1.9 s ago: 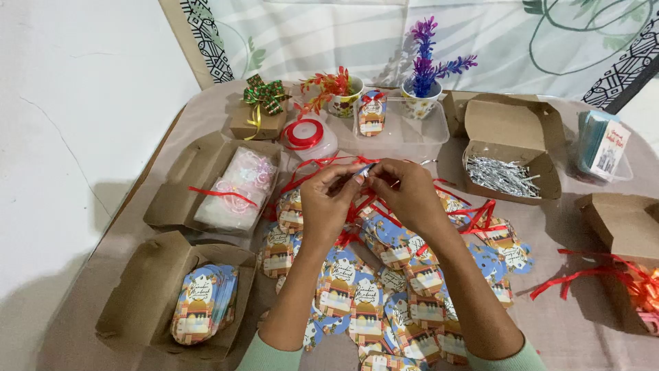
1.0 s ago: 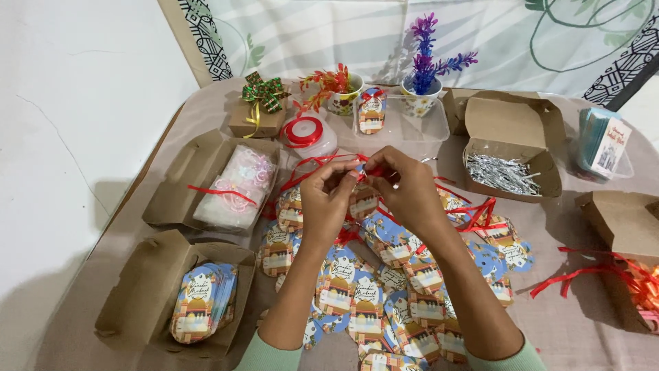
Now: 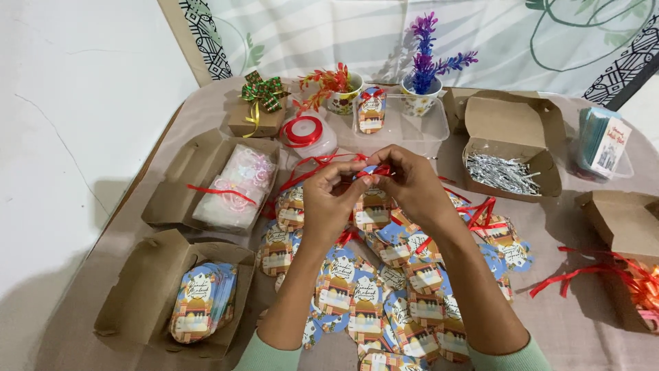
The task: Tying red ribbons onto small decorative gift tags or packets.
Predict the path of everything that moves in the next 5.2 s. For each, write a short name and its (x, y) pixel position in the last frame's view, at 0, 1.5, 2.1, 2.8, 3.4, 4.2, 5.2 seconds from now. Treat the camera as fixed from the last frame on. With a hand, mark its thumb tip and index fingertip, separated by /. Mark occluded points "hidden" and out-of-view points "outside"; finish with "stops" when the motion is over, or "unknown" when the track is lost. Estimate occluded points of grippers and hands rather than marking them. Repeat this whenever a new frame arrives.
left hand: (371, 176)/(365, 162) (369, 180)/(368, 170) (371, 183)/(370, 173) (367, 179)/(363, 167) (371, 177)/(362, 162) (370, 179)/(359, 161) (359, 170)/(360, 164)

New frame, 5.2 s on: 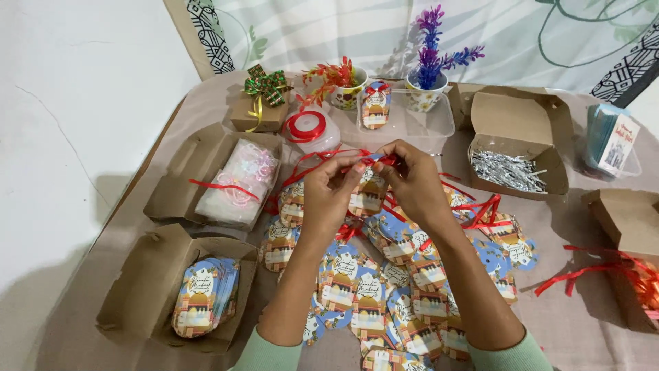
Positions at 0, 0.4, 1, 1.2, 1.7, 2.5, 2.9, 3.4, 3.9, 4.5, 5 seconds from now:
blue and orange gift tag with red bow: (369, 189) (366, 189) (366, 188) (369, 189) (367, 189) (363, 185) (360, 183) (360, 185) (351, 182) (384, 159) (411, 105)
left hand: (363, 166)/(364, 160) (372, 175)/(363, 159) (369, 175)/(359, 158) (362, 164)/(357, 158) (365, 171)/(355, 157) (364, 167)/(351, 155) (363, 169)/(351, 156) (360, 164)/(349, 155) (343, 161)/(324, 147) (366, 176)/(336, 153) (356, 185)/(347, 167)
right hand: (375, 167)/(376, 161) (366, 169)/(367, 155) (373, 165)/(380, 158) (372, 167)/(378, 158) (369, 171)/(377, 156) (360, 176)/(364, 165) (356, 184)/(362, 162) (361, 183)/(362, 163) (361, 191)/(366, 186) (400, 171)/(403, 166) (430, 119)/(432, 113)

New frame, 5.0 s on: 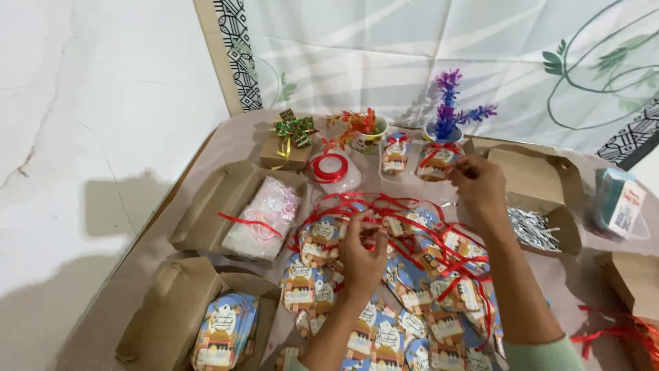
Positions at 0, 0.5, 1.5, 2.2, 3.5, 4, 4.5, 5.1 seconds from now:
blue and orange gift tag with red bow: (437, 162) (400, 160) stops
short red ribbon piece: hidden hidden (373, 211) (384, 229) (410, 228) (411, 229) (408, 234) (409, 237)
left hand: (381, 232)/(373, 214) (378, 227)/(375, 216) (377, 227)/(376, 218) (370, 226)/(372, 220) (401, 231)/(407, 234) (404, 217)/(411, 232) (405, 222)/(409, 245) (399, 236)/(401, 241)
right hand: (452, 173)/(454, 168) (416, 166)/(411, 171) (423, 160)/(418, 166) (395, 242)/(397, 237) (420, 230)/(416, 224) (416, 229)/(416, 226) (410, 237)/(407, 234) (418, 233)/(415, 231)

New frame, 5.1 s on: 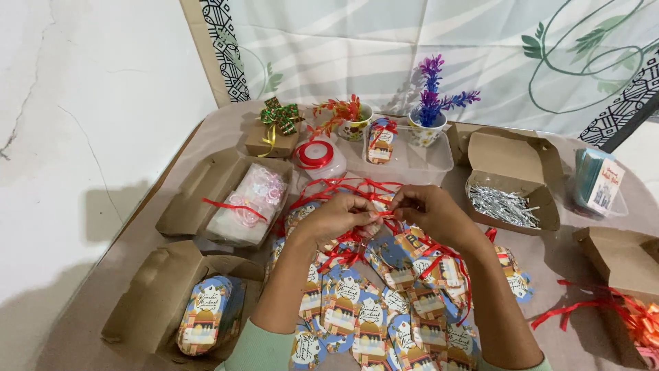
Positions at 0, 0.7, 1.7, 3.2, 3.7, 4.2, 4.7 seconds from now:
short red ribbon piece: (385, 215) (385, 206) (383, 189) (377, 194) stops
left hand: (378, 217)/(380, 222) (369, 181)/(376, 186) (368, 182)/(368, 182) (377, 196)/(373, 188) (372, 196)/(369, 190) (370, 198)/(370, 191) (373, 201)/(373, 193)
right hand: (395, 213)/(393, 211) (391, 217)/(387, 218) (394, 195)/(392, 194) (381, 194)/(381, 188) (375, 197)/(373, 192) stops

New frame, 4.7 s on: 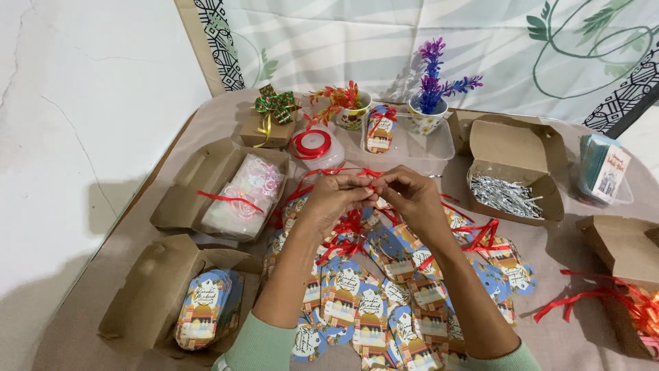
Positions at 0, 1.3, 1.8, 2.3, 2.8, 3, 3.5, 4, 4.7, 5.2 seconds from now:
left hand: (372, 192)/(372, 184) (370, 190)/(369, 184) (373, 192)/(371, 183) (375, 194)/(374, 181) (373, 192)/(374, 179) (370, 191)/(371, 180) (374, 195)/(376, 184) (378, 195)/(379, 183) (375, 197)/(384, 190) (373, 196)/(381, 190)
right hand: (373, 189)/(373, 186) (374, 191)/(372, 186) (372, 194)/(373, 182) (376, 194)/(376, 187) (377, 192)/(379, 186) (376, 187)/(376, 183) (379, 189)/(384, 176) (380, 184)/(388, 175) (379, 194)/(376, 179) (380, 193)/(378, 182)

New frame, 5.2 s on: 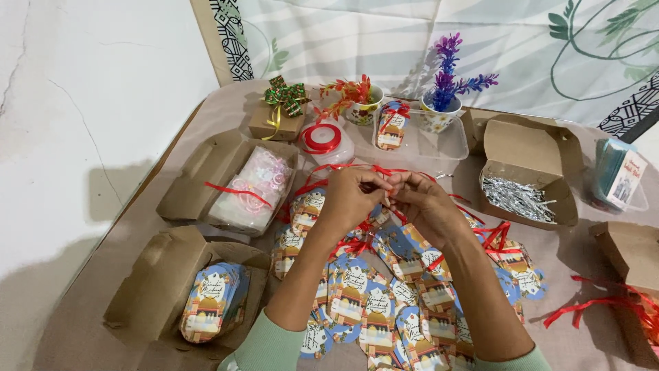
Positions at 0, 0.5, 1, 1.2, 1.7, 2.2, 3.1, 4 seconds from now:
short red ribbon piece: (390, 193) (394, 197) (394, 195) (394, 195) (397, 196) (395, 189) (387, 185) (376, 186)
left hand: (384, 193)/(392, 187) (387, 191)/(396, 189) (388, 193)/(398, 194) (390, 193)/(400, 195) (391, 191)/(397, 190) (387, 184)/(393, 174) (381, 180)/(379, 174) (381, 190)/(372, 167)
right hand: (391, 190)/(390, 179) (393, 191)/(387, 185) (393, 193)/(389, 192) (393, 194)/(390, 192) (396, 188)/(391, 188) (396, 190)/(392, 186) (391, 193)/(389, 193) (387, 196)/(384, 198)

